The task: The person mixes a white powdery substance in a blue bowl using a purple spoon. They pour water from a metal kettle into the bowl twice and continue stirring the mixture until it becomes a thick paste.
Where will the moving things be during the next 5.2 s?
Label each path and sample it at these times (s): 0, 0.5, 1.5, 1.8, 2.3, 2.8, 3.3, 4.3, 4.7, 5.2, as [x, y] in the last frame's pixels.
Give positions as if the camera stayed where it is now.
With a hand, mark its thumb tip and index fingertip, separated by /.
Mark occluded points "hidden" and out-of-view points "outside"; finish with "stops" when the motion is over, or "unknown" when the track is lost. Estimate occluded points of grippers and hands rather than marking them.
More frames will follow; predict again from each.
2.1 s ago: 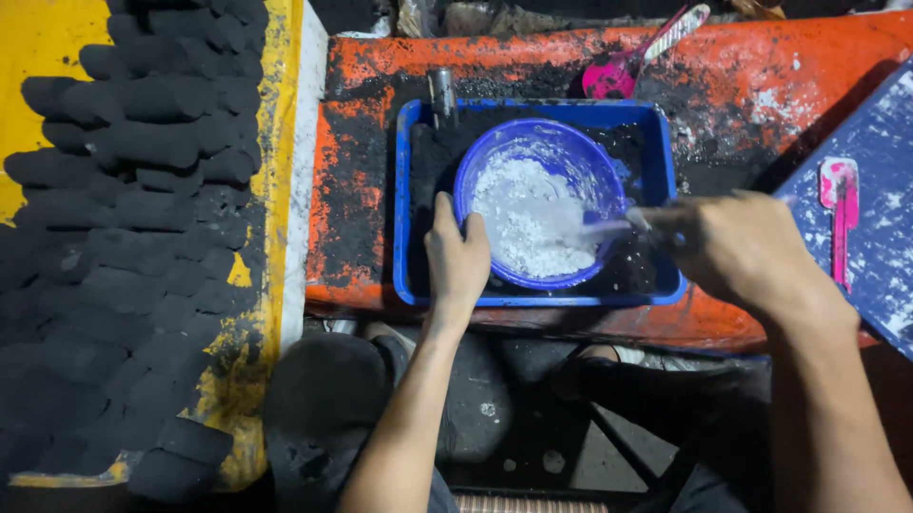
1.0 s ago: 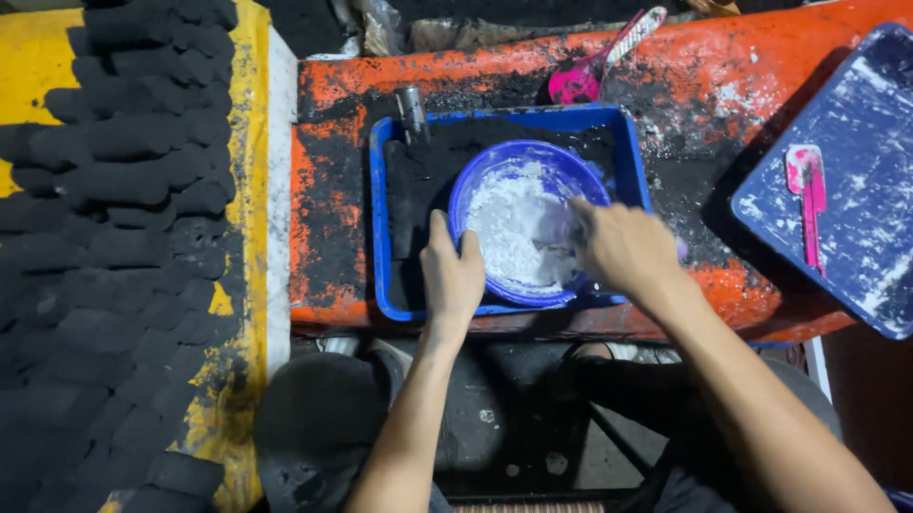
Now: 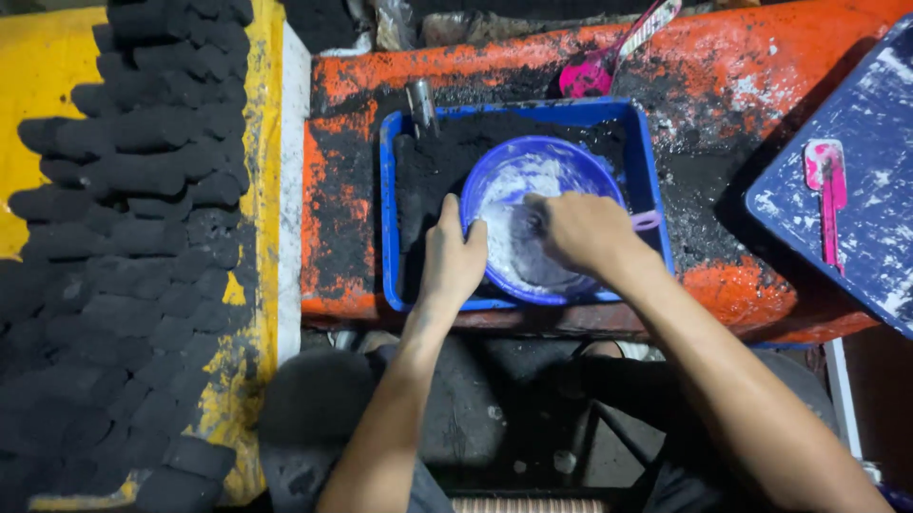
purple plastic spoon: [585, 228] [598, 225] [602, 240] [631, 199] [667, 238] [653, 221] [655, 245] [639, 212] [661, 200] [659, 191]
left hand: [477, 223]/[454, 198] [478, 205]/[459, 178] [479, 197]/[467, 186] [486, 202]/[475, 185] [492, 200]/[488, 189] [491, 200]/[482, 178] [488, 198]/[480, 181] [485, 203]/[476, 192] [485, 204]/[478, 196] [489, 205]/[482, 199]
right hand: [546, 226]/[544, 223] [559, 220]/[560, 209] [561, 262]/[575, 252] [589, 187]/[585, 170] [628, 237]/[631, 240] [620, 217]/[609, 205] [611, 251]/[611, 249] [602, 216]/[586, 181] [619, 209]/[597, 170] [603, 195]/[593, 179]

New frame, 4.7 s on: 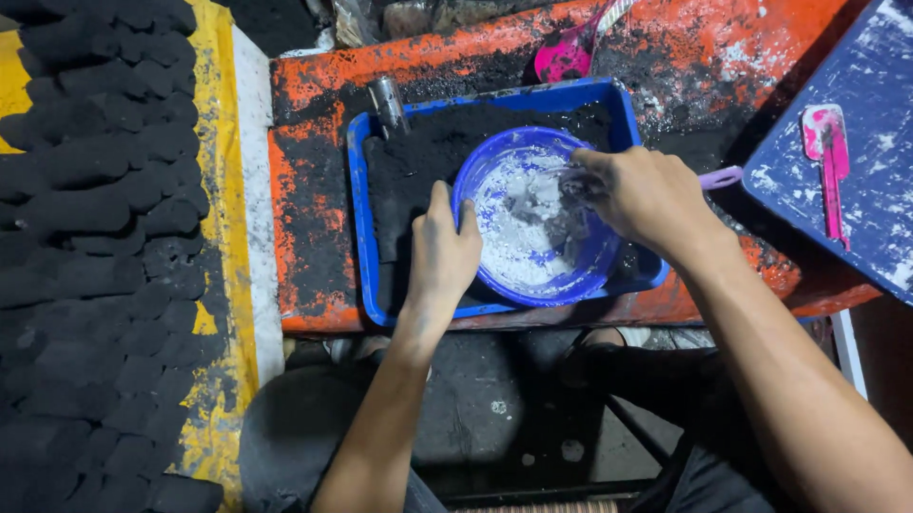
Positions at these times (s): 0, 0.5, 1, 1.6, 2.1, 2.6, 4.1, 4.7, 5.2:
purple plastic spoon: [649, 185] [647, 176] [626, 183] [622, 182] [618, 179] [613, 213] [582, 231] [603, 203] [608, 190]
right hand: [605, 198]/[579, 157] [586, 185]/[575, 168] [588, 204]/[573, 165] [573, 198]/[583, 186] [571, 200]/[575, 162] [572, 207]/[566, 196] [564, 242]/[569, 247] [565, 206]/[559, 200] [564, 194]/[564, 189]

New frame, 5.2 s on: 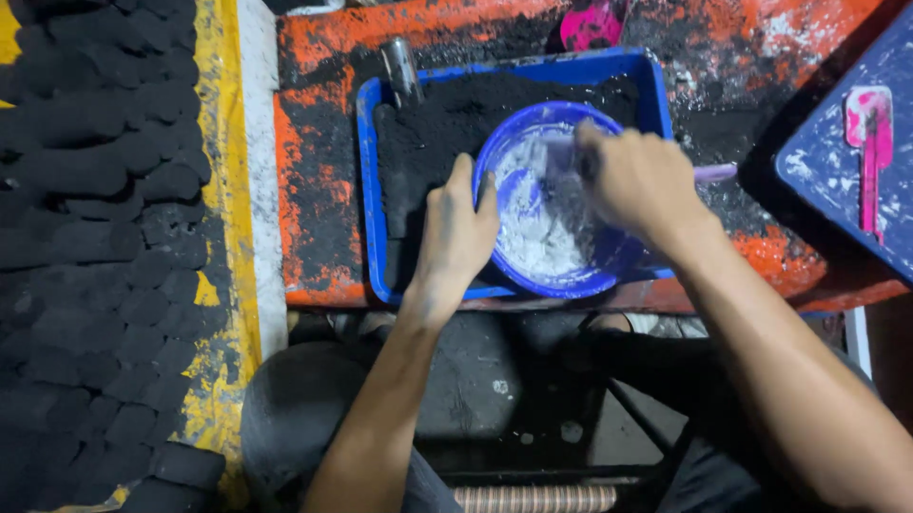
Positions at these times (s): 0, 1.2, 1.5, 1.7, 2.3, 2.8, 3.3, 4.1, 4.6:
purple plastic spoon: [639, 171] [636, 209] [642, 192] [660, 178] [670, 216] [637, 230] [586, 223] [668, 151] [657, 163]
right hand: [591, 173]/[591, 168] [583, 225]/[593, 210] [609, 198]/[618, 205] [618, 170]/[604, 151] [612, 226]/[616, 229] [582, 247]/[576, 245] [551, 213]/[547, 213] [623, 169]/[611, 141] [610, 166]/[621, 126]

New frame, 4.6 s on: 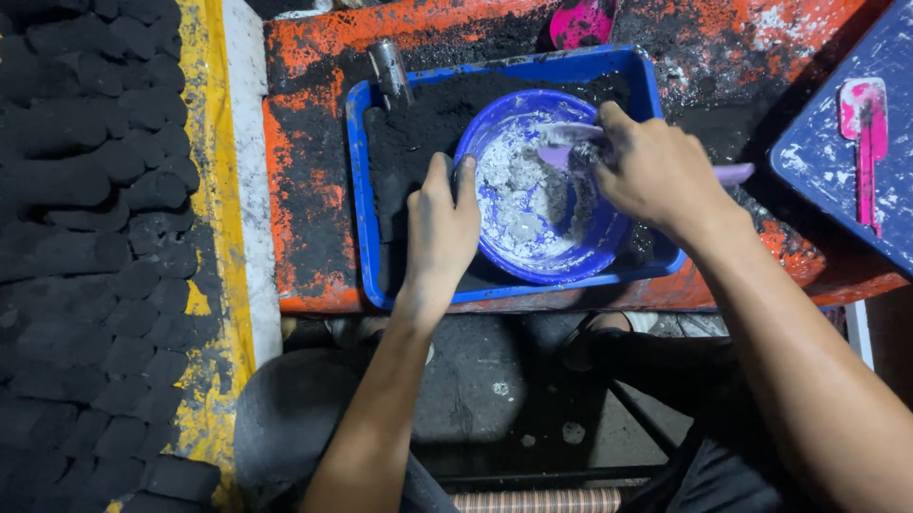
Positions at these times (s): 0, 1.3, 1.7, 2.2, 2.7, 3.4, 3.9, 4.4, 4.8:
round blue plastic bowl: [545, 187] [552, 188] [556, 193] [558, 196] [557, 201] [540, 188] [537, 186] [538, 187] [541, 193]
purple plastic spoon: [642, 160] [594, 217] [655, 187] [609, 188] [597, 197] [617, 207] [633, 169] [643, 188] [647, 224]
left hand: [466, 165]/[460, 175] [469, 171]/[460, 169] [480, 183]/[471, 187] [478, 196]/[474, 204] [478, 181]/[467, 177] [462, 174]/[454, 179] stops
right hand: [595, 164]/[605, 124] [562, 203]/[529, 181] [618, 155]/[619, 164] [556, 178]/[572, 175] [536, 219]/[541, 209] [577, 224]/[565, 212] [595, 171]/[574, 151] [601, 193]/[577, 176] [595, 233]/[592, 233]

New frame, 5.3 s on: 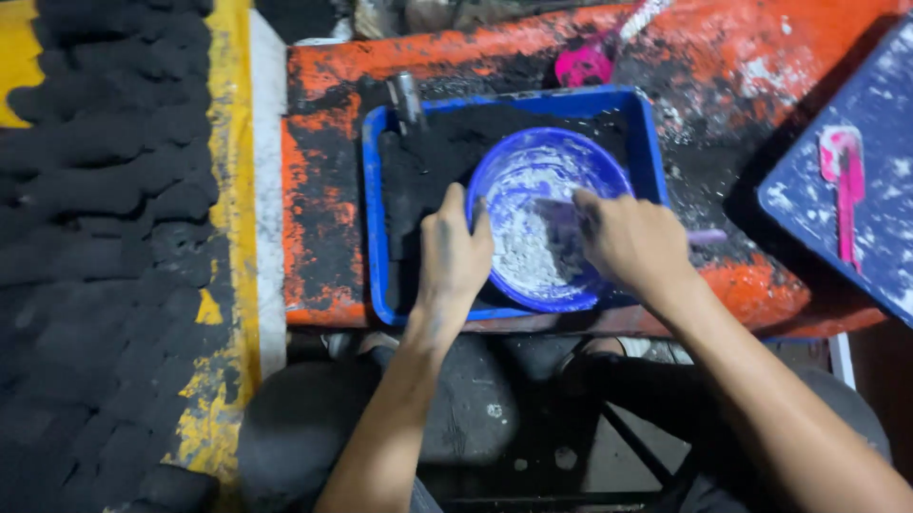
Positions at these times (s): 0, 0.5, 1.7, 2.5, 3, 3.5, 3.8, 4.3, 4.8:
round blue plastic bowl: [551, 219] [550, 217] [553, 213] [567, 213] [577, 209] [571, 209] [563, 204] [568, 196] [560, 195]
purple plastic spoon: [631, 228] [638, 205] [662, 218] [671, 233] [663, 233] [657, 243] [624, 254] [611, 217] [660, 179]
left hand: [476, 203]/[471, 208] [483, 205]/[477, 204] [485, 201]/[479, 203] [496, 205]/[488, 201] [526, 221]/[518, 212] [513, 220]/[503, 201] [491, 210]/[486, 204] [503, 194]/[497, 207] [494, 189]/[488, 209]
right hand: [590, 224]/[578, 213] [603, 188]/[579, 154] [617, 224]/[615, 227] [610, 244]/[615, 245] [615, 199]/[616, 184] [591, 254]/[587, 248] [568, 251]/[556, 235] [558, 209]/[555, 179] [621, 194]/[601, 143]

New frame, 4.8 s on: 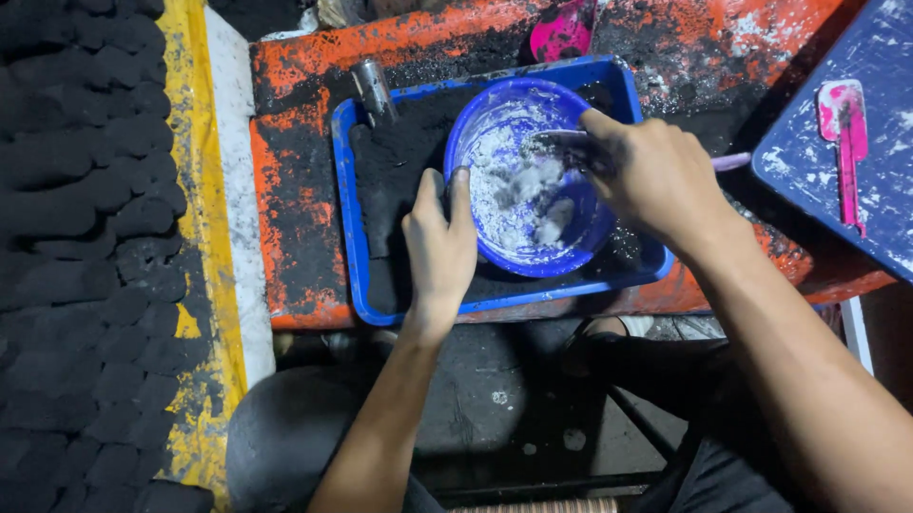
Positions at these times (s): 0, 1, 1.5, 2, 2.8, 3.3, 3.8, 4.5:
round blue plastic bowl: [531, 178] [533, 179] [533, 180] [530, 178] [668, 279] outside outside outside
purple plastic spoon: [639, 152] [616, 170] [622, 154] [595, 165] [743, 273] outside outside outside
left hand: [459, 177]/[458, 198] [469, 182]/[463, 199] [462, 180]/[459, 202] [469, 181]/[460, 203] [570, 288]/[581, 262] outside outside outside
right hand: [599, 172]/[574, 119] [568, 176]/[585, 167] [585, 156]/[597, 162] [574, 182]/[543, 124] [740, 265]/[704, 209] outside outside unknown

